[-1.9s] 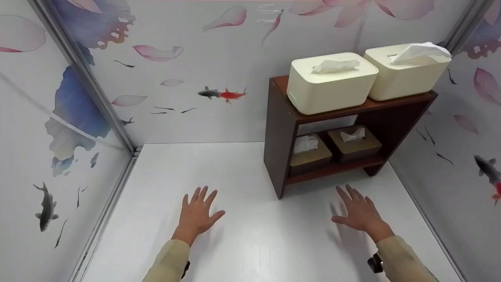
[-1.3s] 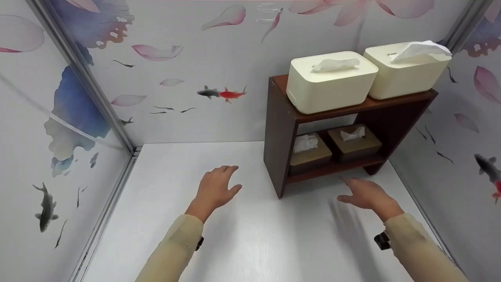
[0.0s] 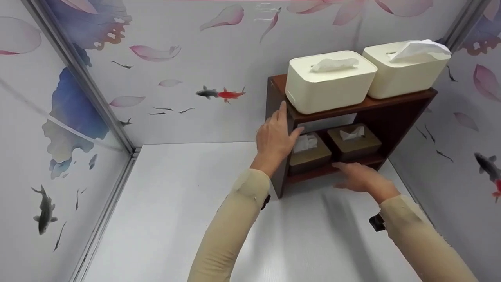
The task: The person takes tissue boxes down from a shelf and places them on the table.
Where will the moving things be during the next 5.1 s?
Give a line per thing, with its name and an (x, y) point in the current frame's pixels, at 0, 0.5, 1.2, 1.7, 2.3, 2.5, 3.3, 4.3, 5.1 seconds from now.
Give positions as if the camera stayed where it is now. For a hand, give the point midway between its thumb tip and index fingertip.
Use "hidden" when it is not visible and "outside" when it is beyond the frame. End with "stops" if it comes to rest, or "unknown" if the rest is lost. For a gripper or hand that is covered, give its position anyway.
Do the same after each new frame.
red-brown wooden shelf: (343, 128) (343, 127) (338, 129) (330, 130) (320, 131) (312, 131) (280, 131) (267, 130) (267, 128)
cream tissue box with tall tissue: (404, 69) (404, 69) (404, 69) (404, 69) (404, 69) (404, 69) (404, 69) (404, 69) (306, 82)
left hand: (296, 117) (294, 115) (278, 113) (265, 113) (251, 113) (244, 114) (208, 116) (195, 115) (194, 114)
right hand: (335, 175) (338, 173) (357, 167) (382, 160) (409, 132) (402, 125) (362, 123) (345, 115) (326, 71)

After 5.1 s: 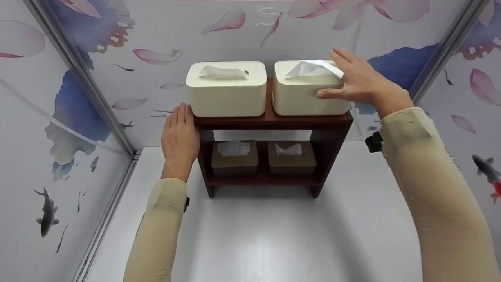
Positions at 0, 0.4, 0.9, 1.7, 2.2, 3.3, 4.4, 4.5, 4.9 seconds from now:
cream tissue box with tall tissue: (312, 87) (310, 86) (312, 90) (314, 93) (318, 107) (309, 160) (324, 205) (327, 207) (332, 213)
right hand: (327, 75) (316, 79) (314, 86) (317, 91) (322, 104) (311, 159) (325, 201) (327, 203) (332, 209)

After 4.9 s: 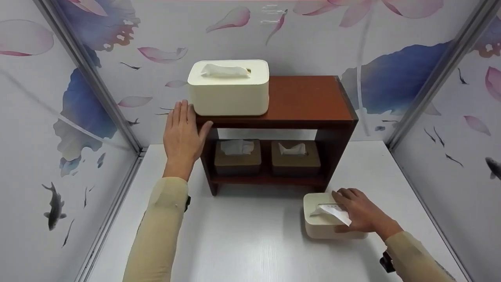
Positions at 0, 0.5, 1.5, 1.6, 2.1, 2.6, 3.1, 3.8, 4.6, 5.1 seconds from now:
right hand: (335, 211) (340, 215) (345, 216) (344, 216) (339, 206) (320, 197) (302, 180) (275, 119) (251, 83) (252, 88)

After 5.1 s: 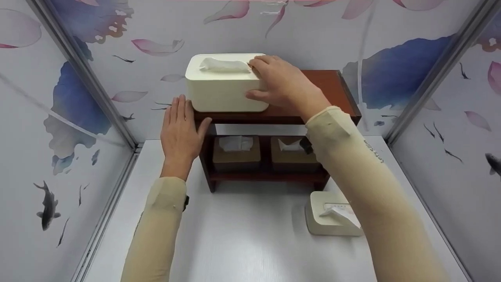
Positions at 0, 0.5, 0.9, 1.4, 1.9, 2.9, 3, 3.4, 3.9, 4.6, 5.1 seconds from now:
cream tissue box with flat tissue: (228, 82) (228, 83) (227, 83) (228, 84) (229, 85) (241, 95) (245, 96) (254, 110) (260, 140) (264, 169) (268, 192)
right hand: (253, 83) (247, 85) (245, 82) (242, 80) (242, 78) (253, 91) (257, 93) (267, 107) (275, 138) (280, 171) (280, 193)

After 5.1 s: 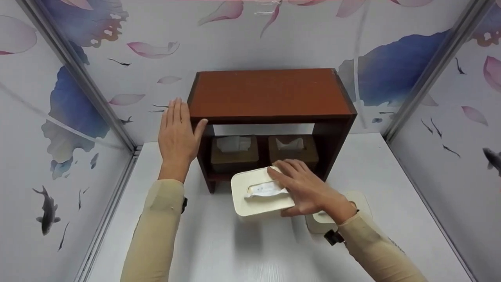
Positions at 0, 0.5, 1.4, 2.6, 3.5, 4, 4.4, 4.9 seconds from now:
cream tissue box with flat tissue: (266, 191) (274, 208) (272, 213) stops
right hand: (278, 193) (281, 205) (279, 211) (279, 201) (288, 168) (283, 154) stops

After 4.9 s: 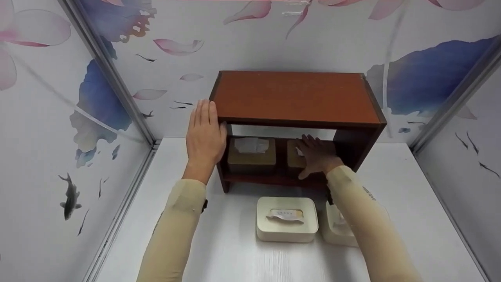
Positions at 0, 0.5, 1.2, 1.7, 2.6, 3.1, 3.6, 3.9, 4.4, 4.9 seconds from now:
dark tissue box with wooden lid: (311, 157) (310, 159) (310, 164) (311, 170) (294, 188) (278, 195) (255, 197) (242, 199) (227, 205) (226, 216)
right hand: (300, 159) (299, 161) (298, 165) (299, 170) (282, 188) (266, 194) (244, 197) (231, 200) (217, 206) (217, 215)

